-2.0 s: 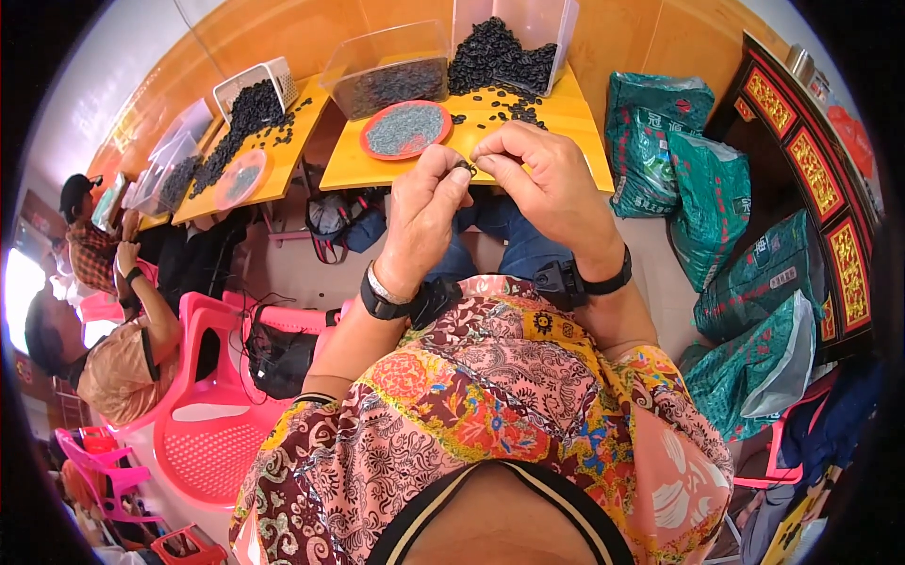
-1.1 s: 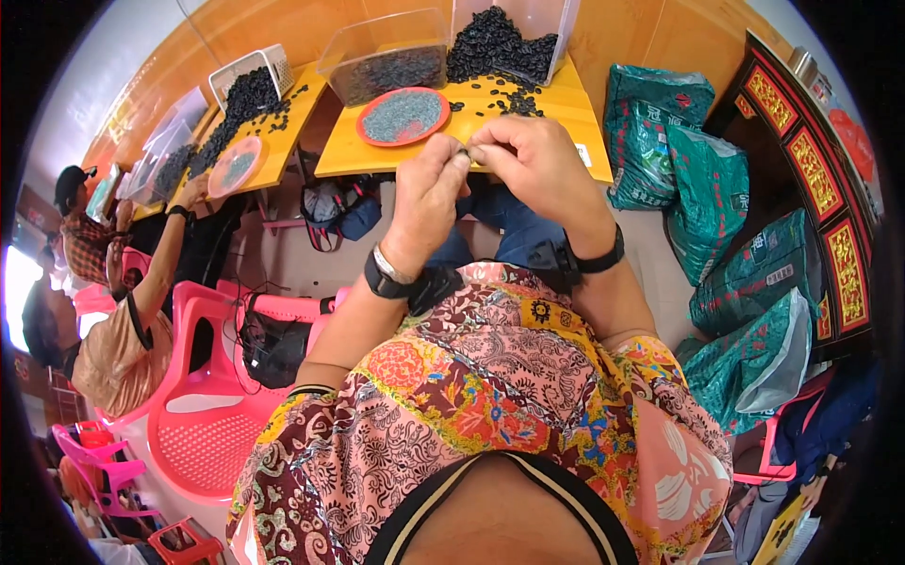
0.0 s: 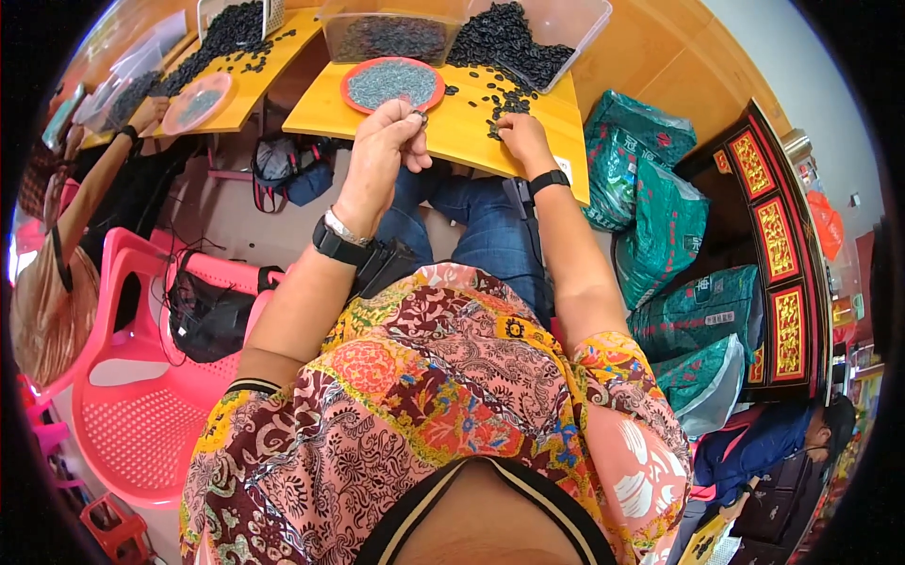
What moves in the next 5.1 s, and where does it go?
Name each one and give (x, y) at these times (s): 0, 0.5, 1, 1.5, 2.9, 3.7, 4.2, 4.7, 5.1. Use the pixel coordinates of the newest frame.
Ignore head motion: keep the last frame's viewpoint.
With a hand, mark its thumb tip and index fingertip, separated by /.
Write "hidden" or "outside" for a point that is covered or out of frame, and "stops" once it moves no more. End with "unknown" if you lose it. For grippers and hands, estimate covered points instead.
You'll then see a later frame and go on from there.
small black plastic cord-lock insert: (423, 119) (422, 118) (414, 113) (418, 116) (424, 120) (426, 124) (427, 128) (433, 134) (434, 137)
black oval plastic cord-lock shell: hidden hidden hidden (486, 131) (440, 126) (446, 127) stops
left hand: (413, 117)/(419, 129) (412, 118)/(419, 128) (406, 114)/(414, 124) (411, 117)/(418, 128) (413, 119)/(425, 125) (415, 119)/(424, 132) (418, 124)/(424, 136) (427, 134)/(425, 146) (428, 135)/(425, 148)
right hand: (503, 131)/(500, 123) (497, 128)/(498, 125) (490, 140)/(496, 139) (488, 141)/(494, 137) (448, 140)/(436, 117) (453, 132)/(444, 120) (465, 127)/(455, 113) (457, 127)/(447, 114) (459, 126)/(448, 115)

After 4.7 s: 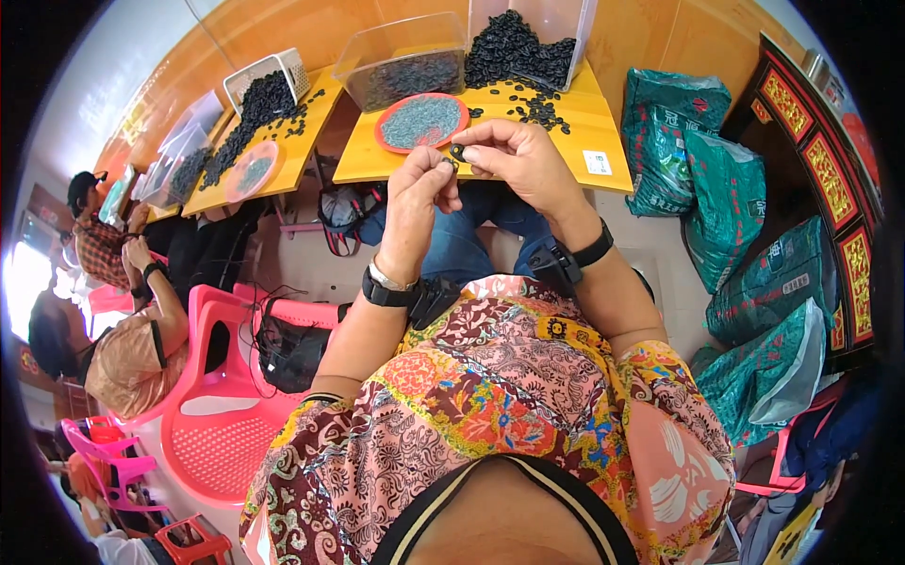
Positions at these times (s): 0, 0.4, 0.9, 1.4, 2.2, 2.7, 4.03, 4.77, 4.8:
black oval plastic cord-lock shell: (458, 150) (461, 149) (453, 156) (450, 155) (451, 161) (453, 156) (443, 168) stops
left hand: (445, 165)/(446, 176) (445, 166)/(447, 178) (447, 169)/(449, 180) (439, 163)/(450, 169) (444, 174)/(439, 159) (445, 164)/(450, 171) (438, 183)/(433, 163) stops
right hand: (467, 152)/(455, 143) (469, 151)/(458, 143) (463, 159)/(452, 147) (455, 170)/(447, 149) (459, 180)/(442, 150) (464, 163)/(451, 149) (452, 190)/(435, 159) stops

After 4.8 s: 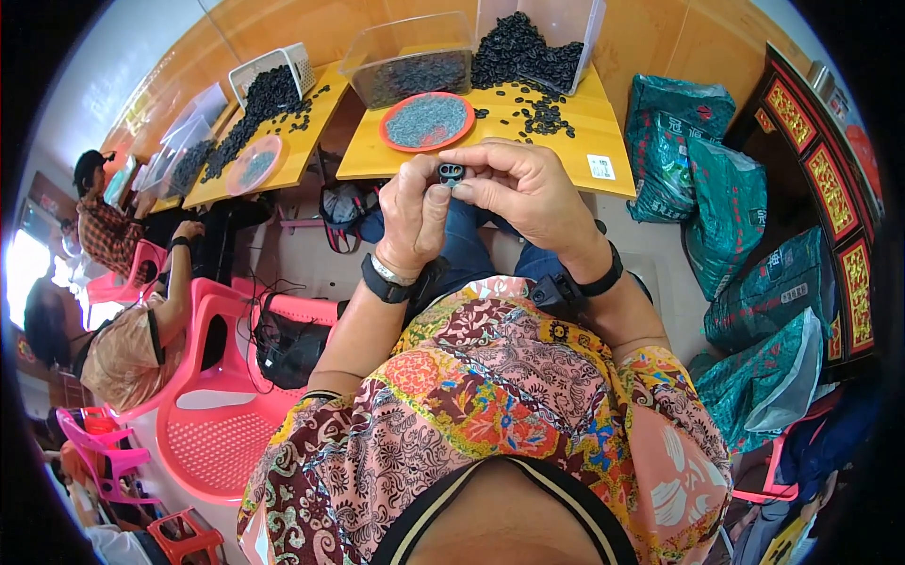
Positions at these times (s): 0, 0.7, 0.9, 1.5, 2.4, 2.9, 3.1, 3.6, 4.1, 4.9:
black oval plastic cord-lock shell: (451, 171) (456, 165) (459, 159) (459, 161) (458, 168) (455, 179) (454, 182) (461, 163) (462, 162) (465, 155)
left hand: (445, 185)/(442, 165) (446, 178)/(450, 171) (448, 167)/(455, 174) (450, 170)/(453, 180) (451, 181)/(447, 163) (450, 191)/(443, 173) (449, 194)/(444, 176) (451, 171)/(455, 175) (460, 174)/(464, 178) (460, 176)/(458, 184)
right hand: (460, 192)/(444, 164) (464, 184)/(450, 155) (468, 174)/(454, 150) (470, 166)/(458, 149) (463, 191)/(449, 159) (461, 199)/(448, 169) (461, 202)/(449, 173) (470, 175)/(459, 156) (473, 166)/(463, 158) (478, 156)/(467, 147)

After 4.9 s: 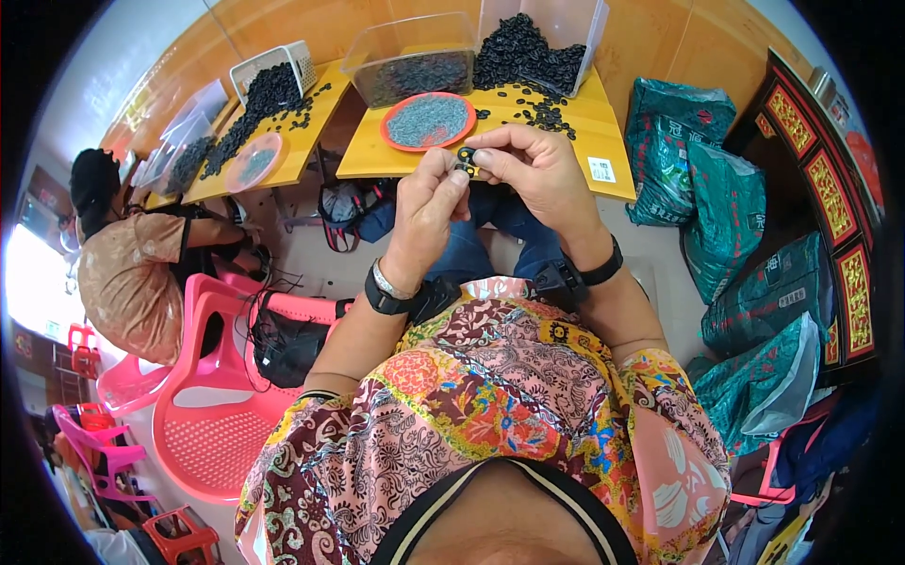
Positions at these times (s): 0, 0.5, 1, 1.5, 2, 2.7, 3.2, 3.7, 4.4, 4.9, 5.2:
black oval plastic cord-lock shell: (467, 154) (470, 151) (467, 152) (466, 153) (464, 154) (463, 158) (462, 159) (461, 160) (460, 173) (484, 168) (503, 173)
left hand: (461, 175)/(459, 183) (459, 176)/(458, 185) (457, 175)/(456, 185) (458, 175)/(456, 186) (456, 174)/(454, 186) (455, 172)/(453, 186) (455, 171)/(455, 184) (458, 173)/(457, 184) (459, 181)/(447, 182) (478, 179)/(476, 180) (489, 180)/(489, 195)

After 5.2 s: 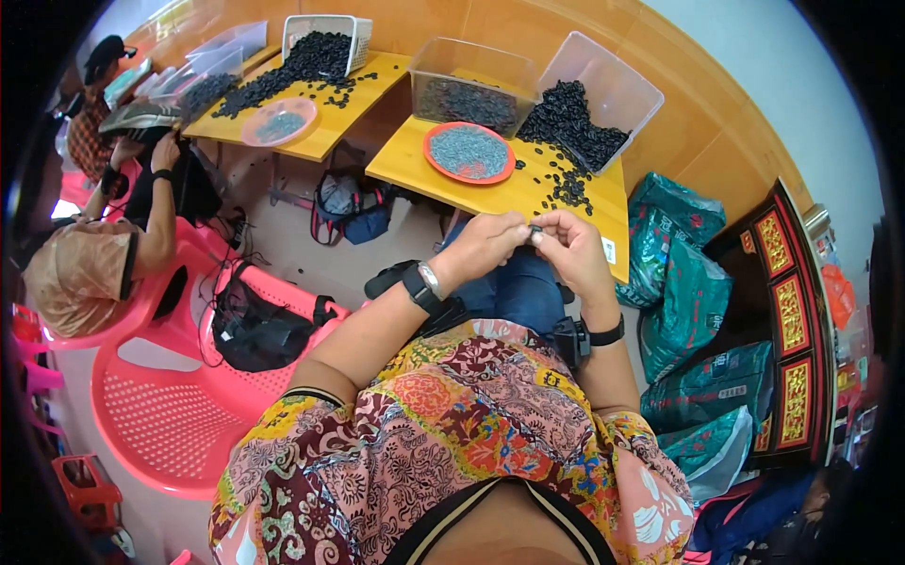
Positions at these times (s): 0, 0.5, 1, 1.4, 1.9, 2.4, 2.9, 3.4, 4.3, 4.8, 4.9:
left hand: (523, 230)/(515, 243) (494, 230)/(492, 242) (490, 219)/(490, 233) (494, 230)/(494, 243) unknown
right hand: (534, 241)/(533, 228) (546, 103)/(544, 96) (554, 168)/(555, 167) (528, 176)/(528, 161) (529, 178)/(527, 173) (555, 185)/(555, 183) (560, 210)/(563, 209) (560, 193)/(563, 192) (469, 152)/(470, 149) (490, 163)/(492, 162) (492, 160)/(493, 161)

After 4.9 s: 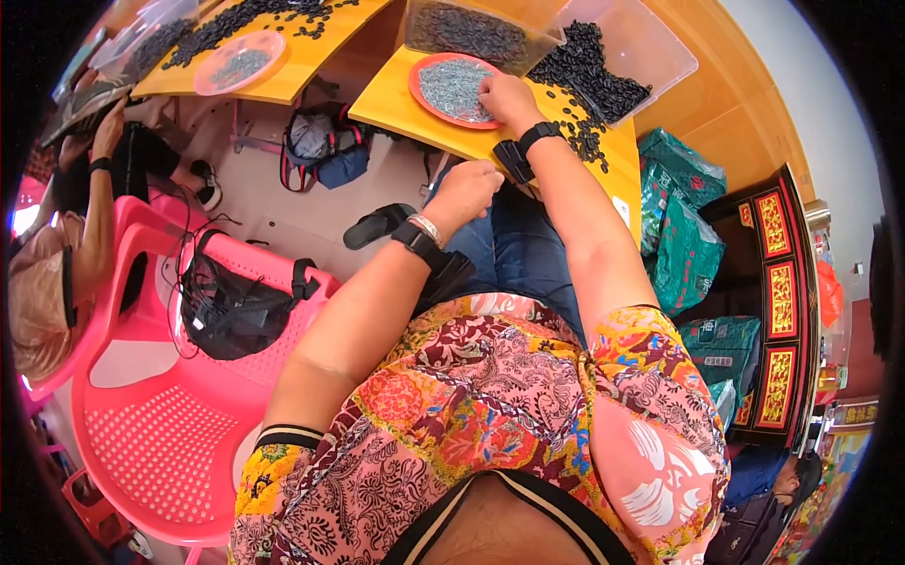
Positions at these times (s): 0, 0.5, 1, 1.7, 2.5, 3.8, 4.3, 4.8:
left hand: (497, 175)/(493, 192) (493, 172)/(490, 188) (494, 173)/(490, 188) (480, 171)/(479, 187) (485, 172)/(483, 187) (481, 159)/(485, 172) (475, 153)/(477, 163) (467, 151)/(474, 160)
right hand: (483, 96)/(484, 97) (485, 88)/(489, 92) (484, 84)/(491, 90) (564, 137)/(567, 134) (559, 131)/(559, 130) (480, 163)/(475, 161) (488, 153)/(479, 143) (478, 160)/(476, 150)

